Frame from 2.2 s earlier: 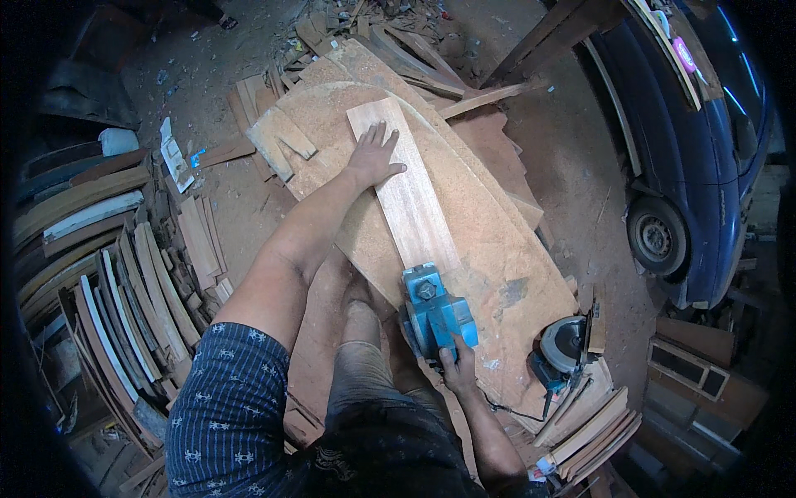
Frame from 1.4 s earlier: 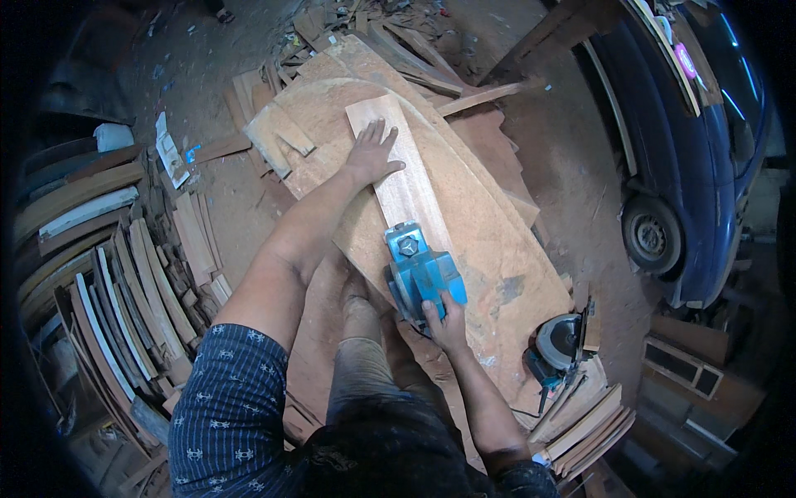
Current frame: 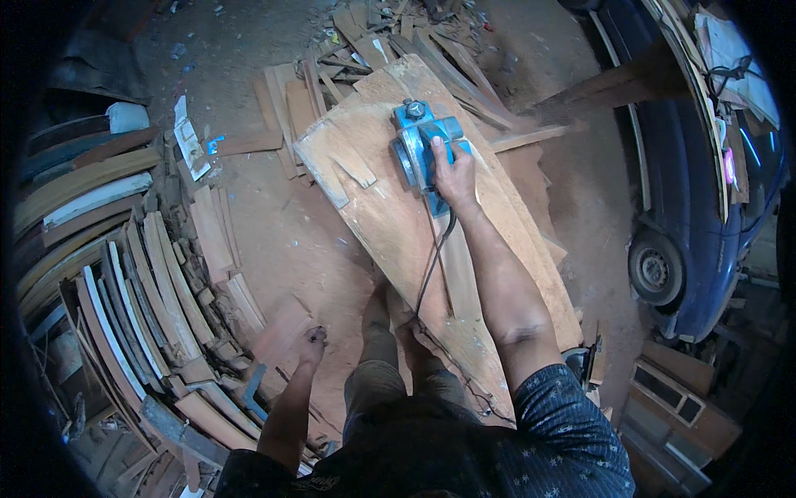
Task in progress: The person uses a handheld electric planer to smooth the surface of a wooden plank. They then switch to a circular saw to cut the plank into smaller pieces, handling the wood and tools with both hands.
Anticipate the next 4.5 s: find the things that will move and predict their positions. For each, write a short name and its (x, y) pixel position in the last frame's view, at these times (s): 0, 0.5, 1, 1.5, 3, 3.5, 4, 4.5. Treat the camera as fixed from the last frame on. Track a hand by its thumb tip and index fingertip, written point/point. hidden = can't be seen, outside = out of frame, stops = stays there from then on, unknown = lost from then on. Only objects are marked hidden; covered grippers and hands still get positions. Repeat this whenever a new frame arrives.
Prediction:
blue electric planer: (427, 152) (464, 259) (499, 356) (477, 291) (488, 329) (472, 225) (458, 154) (487, 249)
left hand: (323, 329)/(325, 330) (323, 320)/(326, 323) (365, 337)/(368, 347) (348, 348)/(349, 351) (426, 324)/(422, 313) (448, 308)/(440, 303) stops
right hand: (435, 139)/(436, 155) (482, 263)/(475, 275) (503, 368)/(499, 364) (478, 307)/(475, 302) (492, 347)/(492, 340) (479, 233)/(477, 233) (463, 134)/(460, 151) (496, 250)/(486, 257)

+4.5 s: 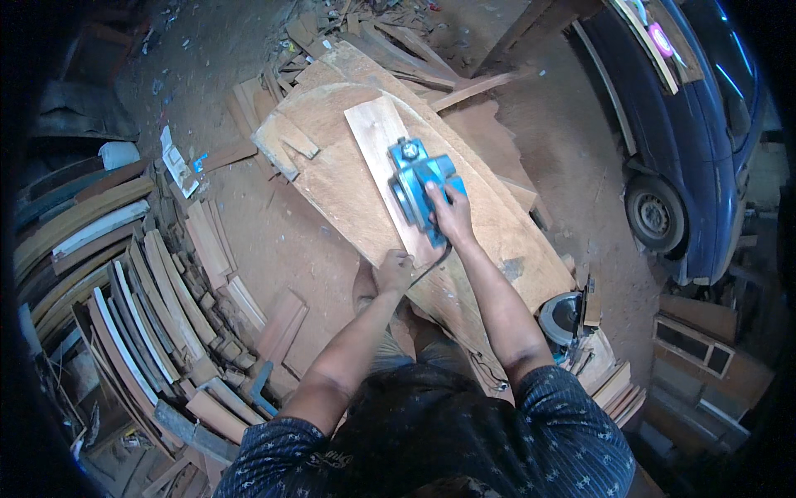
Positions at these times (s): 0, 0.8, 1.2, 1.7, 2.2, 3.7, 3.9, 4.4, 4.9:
blue electric planer: (424, 187) (494, 292) (516, 275) (516, 275) (516, 275) (521, 395) (560, 442) (594, 389) (597, 382)
light wooden plank: (392, 177) (389, 180) (389, 210) (395, 204) (349, 211) (357, 211) (359, 203) stops
left hand: (410, 257)/(403, 256) (399, 248)/(391, 250) (409, 302)/(392, 291) (337, 236)/(333, 228) (315, 229)/(317, 228) (329, 201)/(319, 213) (309, 222)/(303, 232) (335, 323)/(326, 325) (582, 442)/(588, 425)
right hand: (429, 184)/(428, 196) (503, 295)/(500, 292) (466, 260)/(492, 244) (415, 262)/(421, 247) (387, 247)/(388, 228) (545, 398)/(540, 396) (578, 440)/(575, 439) (594, 391)/(601, 391) (580, 377)/(582, 371)

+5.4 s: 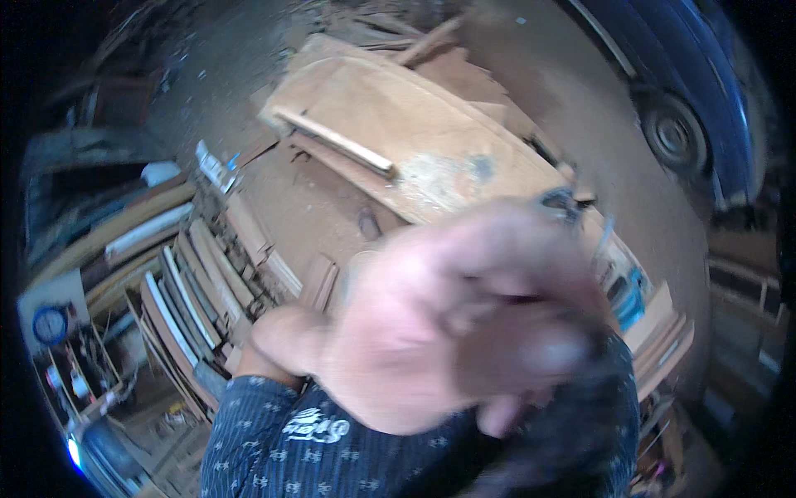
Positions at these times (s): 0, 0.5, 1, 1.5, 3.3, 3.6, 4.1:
blue and silver circular saw: (562, 209) (507, 233) (423, 228) (419, 220) (371, 191) stops
left hand: outside/(477, 488) (341, 154)/(356, 147) (398, 201)/(395, 207) (397, 201)/(394, 204) (348, 178)/(349, 183) stops
right hand: (535, 242)/(540, 235) (528, 232)/(531, 233) (428, 264)/(440, 240) (418, 246)/(431, 230) (363, 211)/(376, 200) (358, 208)/(370, 199) (358, 211)/(369, 199)

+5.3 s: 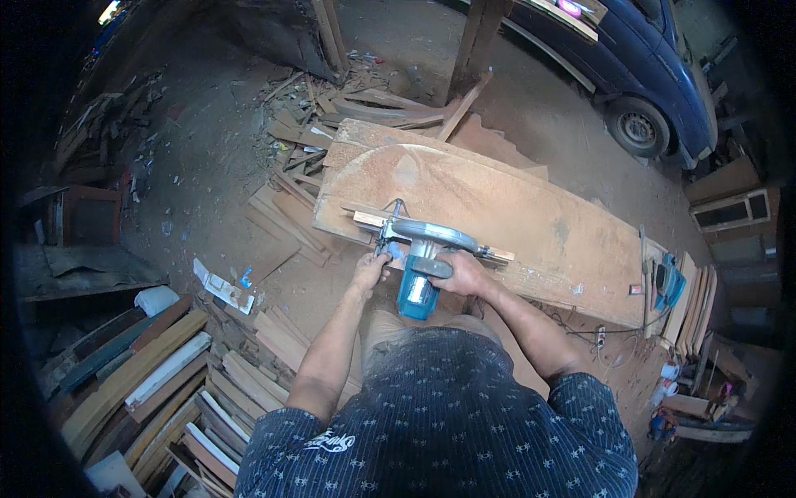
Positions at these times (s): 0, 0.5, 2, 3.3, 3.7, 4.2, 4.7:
light wooden plank: (432, 238) (432, 238) (432, 238) (525, 271) (530, 279) (632, 289) (545, 269)
blue and silver circular saw: (423, 259) (421, 261) (410, 263) (629, 299) (669, 332) (670, 327) (657, 328)
left hand: (389, 254)/(389, 260) (385, 255)/(384, 260) (372, 257)/(369, 261) (554, 292)/(544, 267) (551, 293)/(554, 283) (627, 300)/(631, 276) (503, 278)/(501, 248)
right hand: (433, 282)/(438, 269) (430, 285)/(434, 271) (419, 287)/(424, 274) (627, 336)/(628, 317) (661, 354)/(664, 341) (663, 351)/(666, 341) (654, 347)/(657, 340)

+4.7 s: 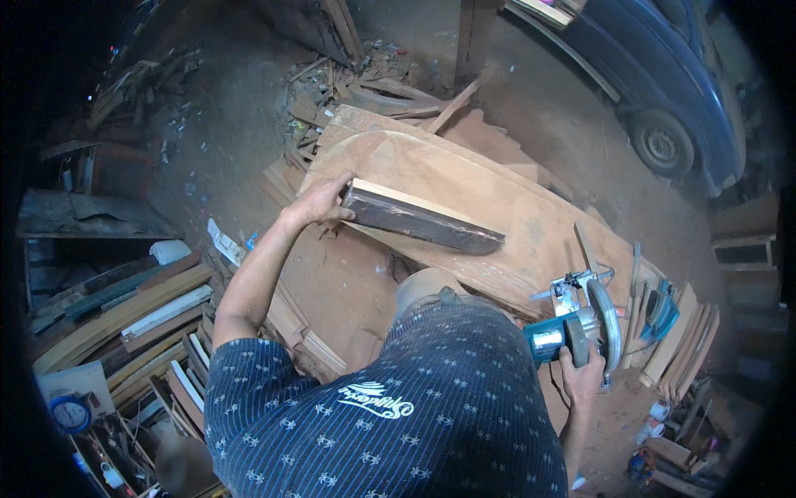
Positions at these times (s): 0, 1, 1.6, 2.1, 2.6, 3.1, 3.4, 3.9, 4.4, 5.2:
light wooden plank: (423, 218) (406, 219) (393, 213) (393, 213) (389, 209) (387, 205) (384, 206) stops
blue and silver circular saw: (577, 326) (513, 292) (506, 270) (499, 275) (521, 274) (543, 290) (515, 279) (485, 270) (480, 264) (473, 258)
left hand: (354, 213)/(355, 184) (336, 198)/(338, 187) (465, 254)/(460, 256) (467, 264)/(457, 263) (424, 225)/(429, 206) (417, 217)/(419, 213) (437, 234)/(432, 221) (456, 261)/(448, 264) (448, 257)/(439, 254) (442, 253)/(435, 251)
right hand: (566, 350)/(577, 343) (501, 321)/(517, 318) (506, 298)/(518, 294) (506, 294)/(513, 283) (525, 299)/(537, 289) (550, 315)/(560, 309) (519, 305)/(530, 296) (489, 293)/(497, 282) (482, 290)/(490, 277) (482, 287)/(487, 269)

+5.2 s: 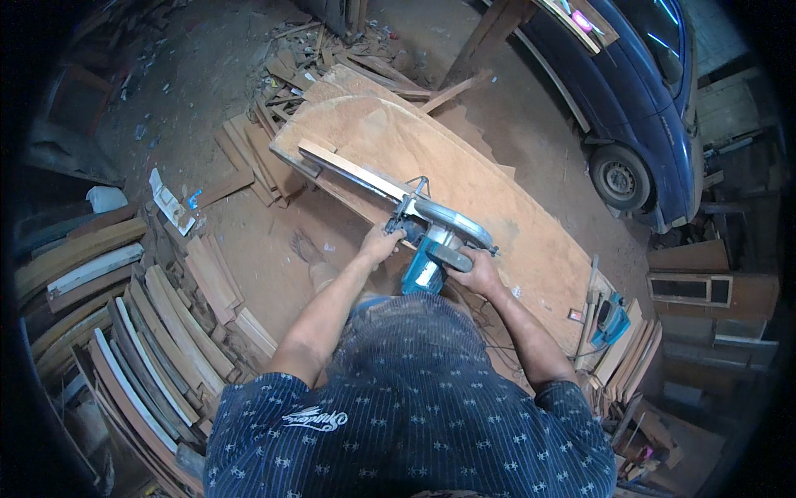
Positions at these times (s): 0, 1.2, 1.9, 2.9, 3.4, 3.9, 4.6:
blue and silver circular saw: (438, 242) (425, 237) (420, 238) (410, 232) (405, 230) (417, 238) (626, 291)
left hand: (405, 234)/(396, 231) (388, 223)/(382, 226) (386, 223)/(378, 222) (373, 217)/(365, 216) (366, 212)/(359, 211) (378, 220)/(369, 215) (493, 319)/(481, 318)
right hand: (447, 270)/(453, 254) (432, 268)/(435, 253) (431, 267)/(434, 252) (424, 264)/(428, 250) (417, 264)/(421, 247) (436, 274)/(441, 257) (622, 281)/(625, 268)

